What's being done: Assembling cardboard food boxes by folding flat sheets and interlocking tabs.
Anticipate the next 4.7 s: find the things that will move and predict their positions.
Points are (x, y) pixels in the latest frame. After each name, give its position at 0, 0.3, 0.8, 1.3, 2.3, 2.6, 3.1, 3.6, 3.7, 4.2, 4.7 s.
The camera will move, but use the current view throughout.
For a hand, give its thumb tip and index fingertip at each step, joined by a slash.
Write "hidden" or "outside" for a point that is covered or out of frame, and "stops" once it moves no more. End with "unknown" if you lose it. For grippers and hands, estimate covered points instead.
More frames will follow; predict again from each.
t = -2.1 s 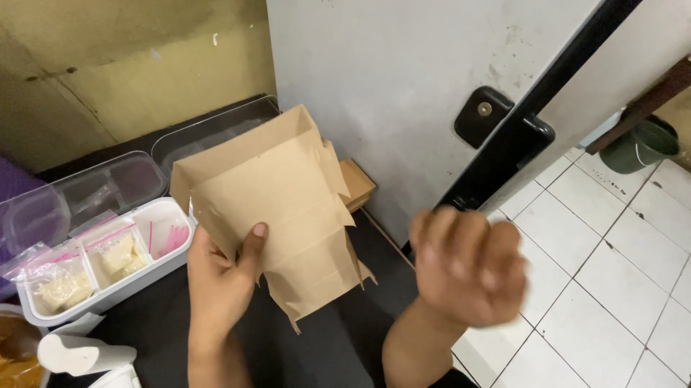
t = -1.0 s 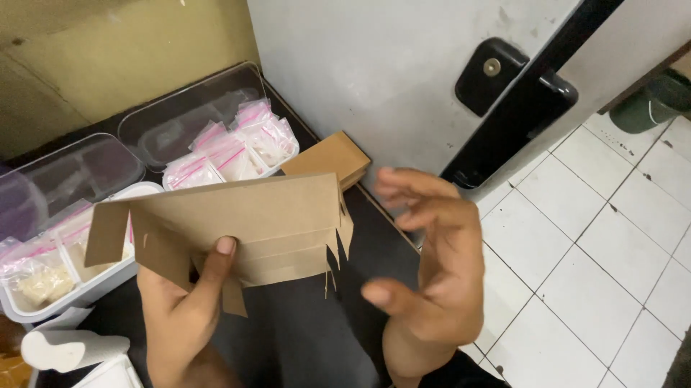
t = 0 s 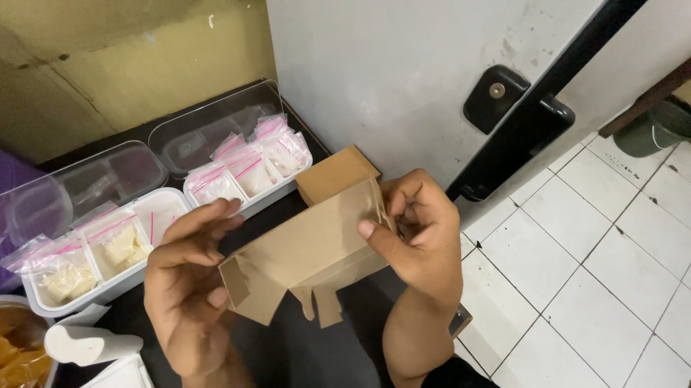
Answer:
partly folded brown cardboard food box: (308, 246) (300, 235) (289, 233) (265, 232) (270, 227) (270, 226) (265, 241) (235, 254) (232, 258) (232, 267) (219, 291)
left hand: (221, 291)/(209, 261) (275, 311)/(265, 280) (306, 250)/(305, 256) (312, 262)/(311, 274) (314, 241)/(304, 244) (321, 241)/(312, 246) (321, 247)/(315, 241) (295, 250)/(278, 236) (300, 252)/(282, 235) (310, 257)/(300, 242) (312, 296)/(273, 290)
right hand: (359, 218)/(397, 220) (334, 232)/(364, 224) (320, 280)/(346, 236) (314, 264)/(329, 240) (337, 227)/(329, 216) (337, 226)/(333, 220) (330, 232)/(327, 226) (312, 248)/(316, 231) (313, 245)/(316, 233) (317, 259)/(318, 248) (317, 303)/(308, 244)

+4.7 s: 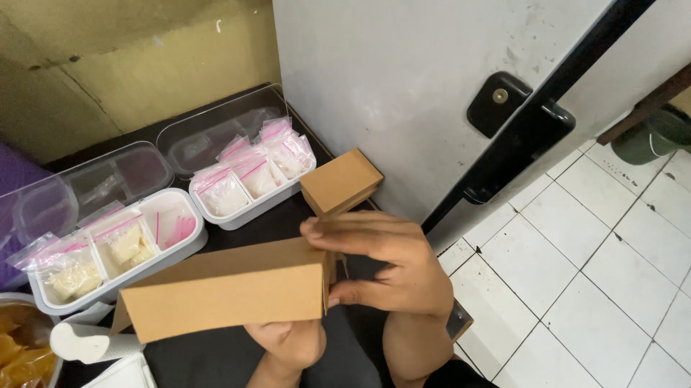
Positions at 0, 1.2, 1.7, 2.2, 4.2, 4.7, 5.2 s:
partly folded brown cardboard food box: (229, 289) hidden hidden (172, 257) (211, 296) (200, 311) (201, 302)

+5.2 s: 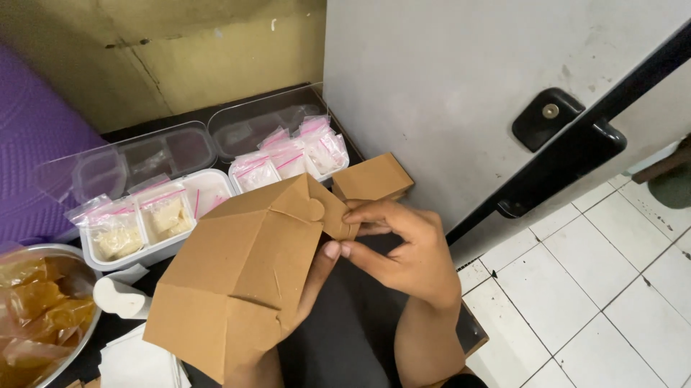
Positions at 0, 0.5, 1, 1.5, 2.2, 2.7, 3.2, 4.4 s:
partly folded brown cardboard food box: (246, 269) (256, 251) (260, 250) (258, 250) (268, 241) (251, 259) (249, 303) (198, 263)
right hand: (344, 247)/(348, 220) (358, 223)/(362, 213) (348, 229)/(355, 209) (356, 216)/(358, 210) (349, 221)/(355, 216) (339, 232)/(344, 213) (332, 251)/(342, 242) (289, 263)/(288, 255)

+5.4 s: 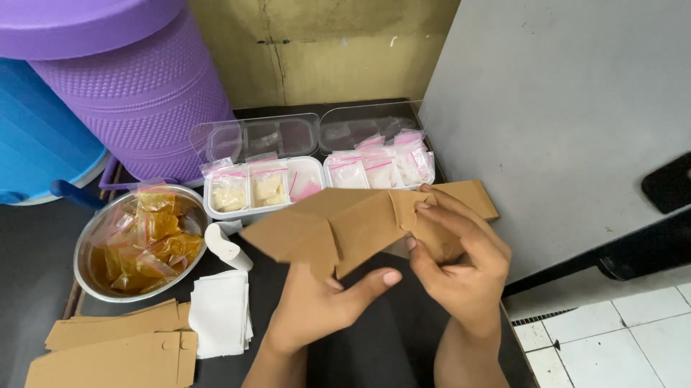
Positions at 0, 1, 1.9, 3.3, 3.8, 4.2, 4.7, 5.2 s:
partly folded brown cardboard food box: (345, 228) (342, 201) (353, 211) (338, 169) (325, 177) (345, 180) (380, 218) (379, 224)
left hand: (389, 269)/(376, 216) (358, 235)/(382, 241) (368, 235)/(364, 256) (381, 222)/(393, 205) (363, 223)/(373, 217) (382, 219)/(397, 216) (387, 231)/(387, 210) (381, 226)/(383, 223)
right hand: (415, 232)/(422, 208) (379, 234)/(392, 215) (391, 236)/(405, 235) (402, 224)/(398, 219) (426, 233)/(391, 221) (393, 226)/(388, 222) (401, 213)/(411, 217) (400, 210)/(411, 216)

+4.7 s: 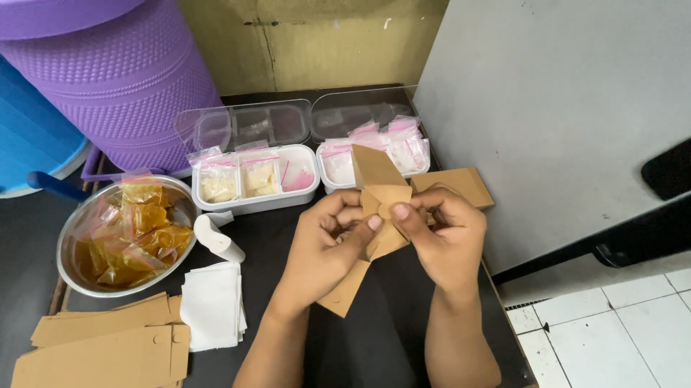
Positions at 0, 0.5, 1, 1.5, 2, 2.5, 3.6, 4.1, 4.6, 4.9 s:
partly folded brown cardboard food box: (376, 210) (375, 216) (374, 213) (373, 218) (366, 218) (362, 215) (320, 254) (307, 273) (303, 273) (310, 260)
left hand: (383, 223)/(383, 202) (376, 218)/(379, 215) (378, 219)/(379, 207) (378, 223)/(381, 204) (375, 235)/(379, 213) (381, 238)/(383, 227) (404, 303)/(390, 267) (339, 265)/(351, 261) (332, 261)/(336, 260) (341, 258)/(339, 251)
right hand: (397, 205)/(407, 208) (396, 201)/(408, 208) (405, 197)/(409, 212) (390, 213)/(408, 225) (391, 221)/(403, 209) (384, 226)/(399, 218) (369, 246)/(374, 203) (337, 291)/(359, 253) (351, 282)/(355, 258) (354, 270)/(362, 260)

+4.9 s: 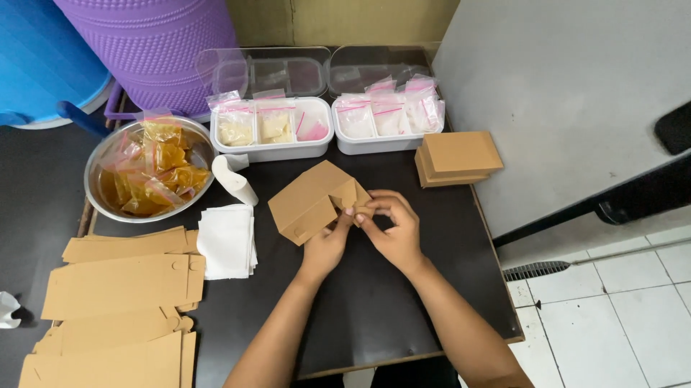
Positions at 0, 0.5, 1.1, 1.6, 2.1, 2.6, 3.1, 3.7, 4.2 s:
partly folded brown cardboard food box: (318, 202) (321, 196) (321, 200) (329, 201) (319, 208) (330, 206) stops
left hand: (349, 200)/(346, 196) (354, 207)/(348, 187) (358, 202)/(352, 193) (357, 205)/(356, 195) (336, 204)/(345, 202) (367, 217)/(361, 221) (368, 216)/(363, 220) (361, 221)/(362, 222) (352, 213)/(358, 208)
right hand: (360, 214)/(368, 206) (365, 211)/(379, 217) (372, 205)/(378, 208) (368, 212)/(382, 201) (370, 209)/(372, 205) (372, 203)/(380, 203) (376, 201)/(385, 204) (372, 204)/(381, 200) (363, 212)/(371, 198)

